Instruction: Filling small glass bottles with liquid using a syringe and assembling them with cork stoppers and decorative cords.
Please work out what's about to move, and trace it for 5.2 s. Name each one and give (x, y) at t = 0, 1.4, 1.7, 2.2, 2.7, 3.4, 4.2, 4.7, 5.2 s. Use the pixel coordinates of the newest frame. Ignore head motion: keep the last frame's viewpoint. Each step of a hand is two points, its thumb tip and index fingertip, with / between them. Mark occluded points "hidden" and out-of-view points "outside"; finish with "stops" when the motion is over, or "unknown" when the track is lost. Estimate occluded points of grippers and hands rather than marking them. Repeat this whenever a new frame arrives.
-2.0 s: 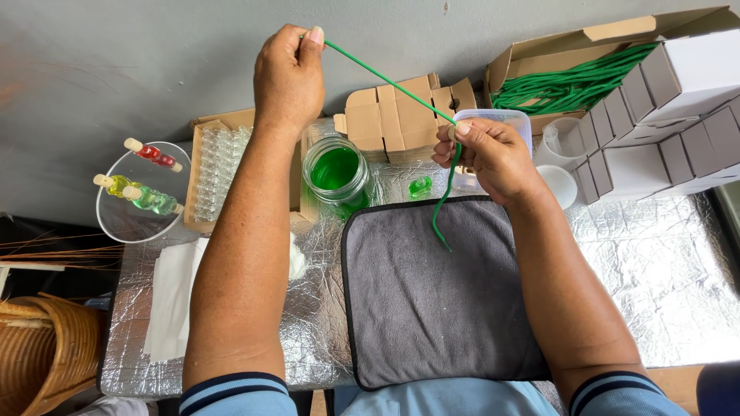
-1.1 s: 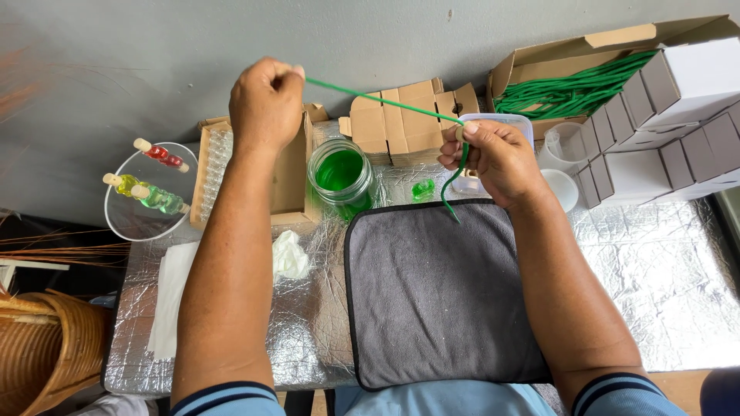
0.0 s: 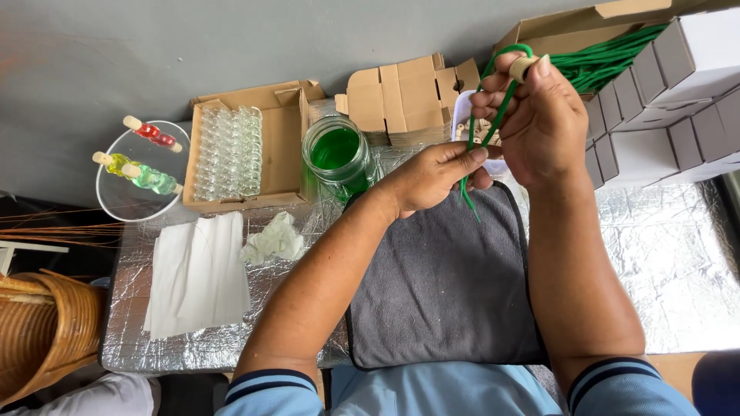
green cord: (497, 116) (465, 140) (423, 191) (401, 167) (406, 125) (399, 136) (432, 194) (462, 117) (449, 83)
wooden bottle cap: (523, 68) (513, 100) (431, 209) hidden hidden (412, 193) (418, 212) (423, 201) (427, 190)
left hand: (482, 154)/(497, 164) (425, 186)/(435, 201) (410, 192)/(400, 206) (385, 171)/(379, 180) (425, 151)/(408, 98) (382, 113)/(401, 91) (452, 133)/(457, 166) (457, 162)/(468, 178) (434, 148)/(451, 173)
right hand: (538, 65)/(500, 65) (515, 83)/(508, 72) (457, 171)/(446, 137) (400, 182)/(386, 178) (420, 132)/(409, 137) (403, 150)/(403, 171) (450, 131)/(434, 128) (476, 59)/(464, 69) unknown

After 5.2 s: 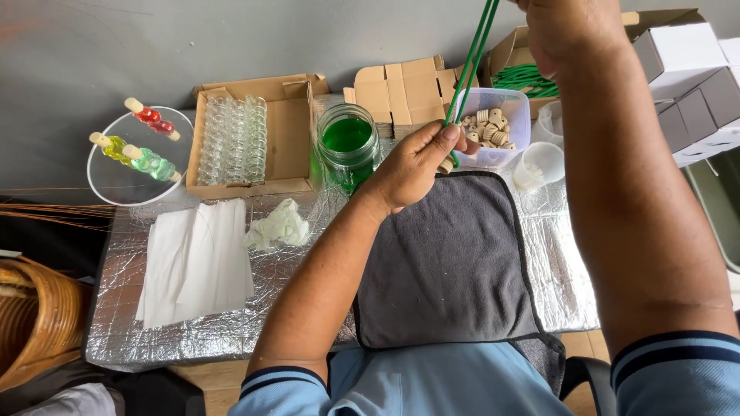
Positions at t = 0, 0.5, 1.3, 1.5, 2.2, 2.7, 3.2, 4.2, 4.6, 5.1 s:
green cord: (469, 67) (455, 71) (438, 111) (440, 113) (472, 211) (461, 216) (447, 229) (449, 222) stops
wooden bottle cap: (445, 165) (451, 147) (458, 153) (460, 154) hidden hidden (422, 258) stops
left hand: (455, 125)/(466, 150) (446, 110)/(469, 131) (448, 107)/(466, 118) (452, 112)/(470, 125) (457, 232)/(453, 255) (431, 242)/(424, 262) (457, 196)/(460, 200) (446, 188)/(451, 195) stops

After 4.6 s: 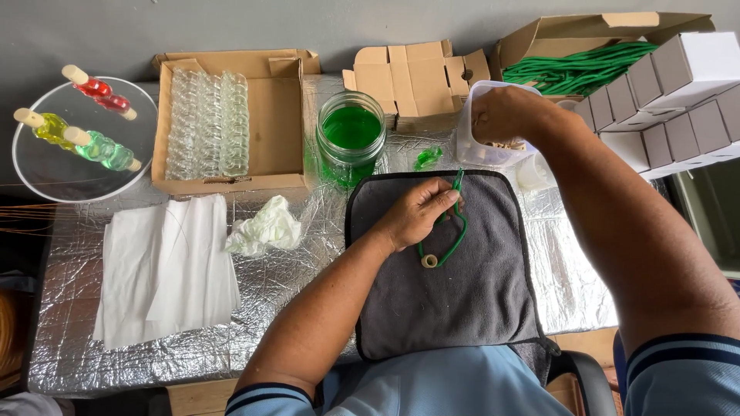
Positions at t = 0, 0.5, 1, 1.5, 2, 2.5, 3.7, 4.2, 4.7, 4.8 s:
green cord: (459, 226) (459, 227) (460, 227) (460, 227) (460, 227) (460, 227) (435, 235) stops
small wooden bead: hidden hidden hidden hidden hidden hidden (454, 176) (452, 179) (435, 179) (435, 178)
left hand: (455, 190)/(459, 197) (455, 192)/(457, 201) (454, 194)/(456, 204) (453, 196)/(456, 208) (453, 197)/(456, 207) (454, 194)/(456, 202) (436, 178)/(440, 189) (435, 177)/(436, 158) (431, 173)/(445, 183) (429, 173)/(445, 182)
right hand: (471, 129)/(468, 127) (477, 130)/(470, 130) (486, 132)/(496, 127) (482, 131)/(480, 136) (522, 130)/(512, 122) (476, 122)/(474, 120) (450, 180)/(454, 170) (448, 181)/(449, 173) (453, 187)/(460, 163) (455, 185)/(454, 174)

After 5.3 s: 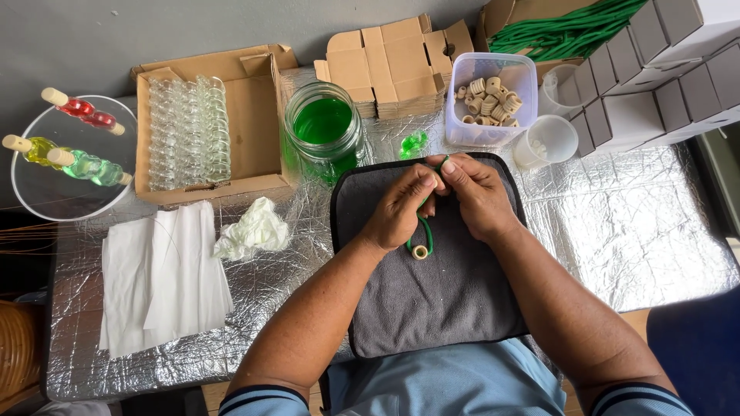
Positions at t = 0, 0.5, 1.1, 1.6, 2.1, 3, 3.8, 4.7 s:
green cord: (425, 226) (425, 223) (423, 213) (422, 216) (423, 216) (424, 214) (431, 213) (430, 213)
small wooden bead: hidden hidden hidden (423, 159) (428, 164) (434, 168) (434, 168) (432, 174)
left hand: (430, 175)/(441, 187) (435, 177)/(443, 191) (430, 166)/(436, 156) (427, 164)/(425, 151) (430, 171)/(429, 154) (437, 173)/(435, 153) (436, 177)/(434, 158) (427, 172)/(427, 169)
right hand: (439, 164)/(422, 159) (444, 170)/(428, 164) (444, 165)/(438, 151) (436, 171)/(437, 162) (441, 166)/(440, 161) (440, 170)/(439, 169) (440, 169)/(439, 166) (435, 175)/(433, 159)

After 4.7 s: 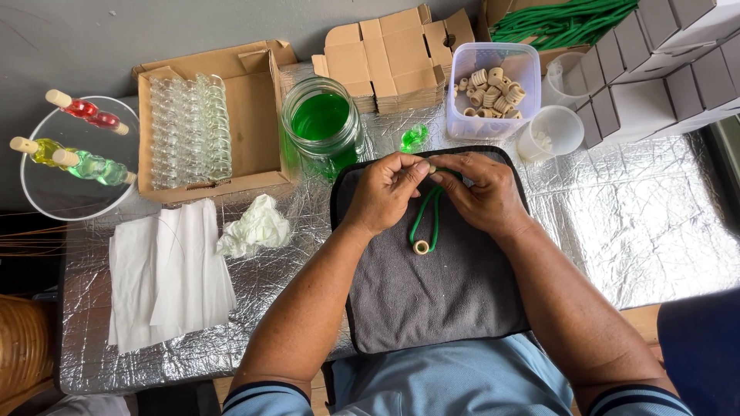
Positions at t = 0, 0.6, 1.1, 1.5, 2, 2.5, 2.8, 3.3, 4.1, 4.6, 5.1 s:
green cord: (430, 208) (428, 208) (434, 207) (437, 209) (438, 208) (438, 207) (440, 198) (454, 161) (465, 122) (471, 110) (476, 100)
wooden bottle cap: (421, 246) (419, 246) (420, 246) (420, 247) (420, 248) (421, 248) (420, 249) (418, 242) (424, 213) (430, 198) (430, 195)
small wooden bead: (431, 169) (435, 171) (446, 164) (445, 165) (444, 165) (443, 179) (446, 184) (442, 182) (443, 180) (440, 177) hidden
left hand: (426, 167)/(427, 163) (417, 158)/(419, 161) (438, 171)/(445, 166) (440, 169)/(445, 182) (446, 165)/(448, 172) (445, 174)/(445, 186) (444, 178)/(447, 188) (444, 177)/(447, 186) (436, 178)/(441, 187) (434, 176)/(440, 184) (435, 179)/(430, 182)
right hand: (434, 169)/(432, 154) (428, 175)/(428, 164) (443, 166)/(442, 173) (442, 166)/(439, 173) (444, 165)/(440, 173) (448, 158)/(443, 165) (470, 142)/(463, 145) (489, 110)/(481, 111) (503, 48)/(497, 57) (518, 24)/(514, 34) (530, 2)/(524, 20)

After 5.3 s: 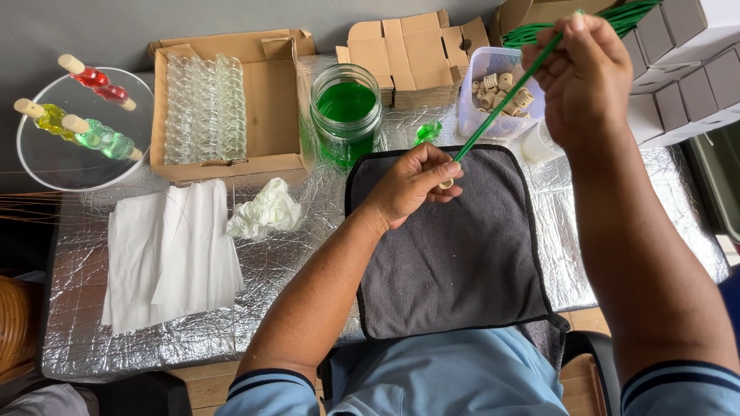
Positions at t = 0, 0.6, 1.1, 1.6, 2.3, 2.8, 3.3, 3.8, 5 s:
green cord: (509, 95) (485, 184) (521, 161) (532, 166) (540, 162) (485, 92) (459, 86) (446, 98) (447, 103)
wooden bottle cap: (446, 183) (448, 175) (462, 166) (460, 169) (474, 153) (462, 81) (453, 81) (441, 93) (441, 101)
left hand: (455, 168)/(448, 170) (456, 191)/(451, 156) (433, 177)/(435, 132) (436, 143)/(429, 99) (442, 125)/(433, 117) (447, 129)/(444, 119) (428, 122)/(443, 106) (433, 117)/(445, 102) (456, 137)/(444, 124)
right hand: (570, 23)/(567, 31) (454, 183)/(451, 154) (456, 176)/(460, 148) (458, 178)/(459, 150) (474, 159)/(471, 138) (467, 95)/(460, 73) (458, 90)/(452, 75) (446, 101)/(442, 87) (448, 105)/(442, 94)

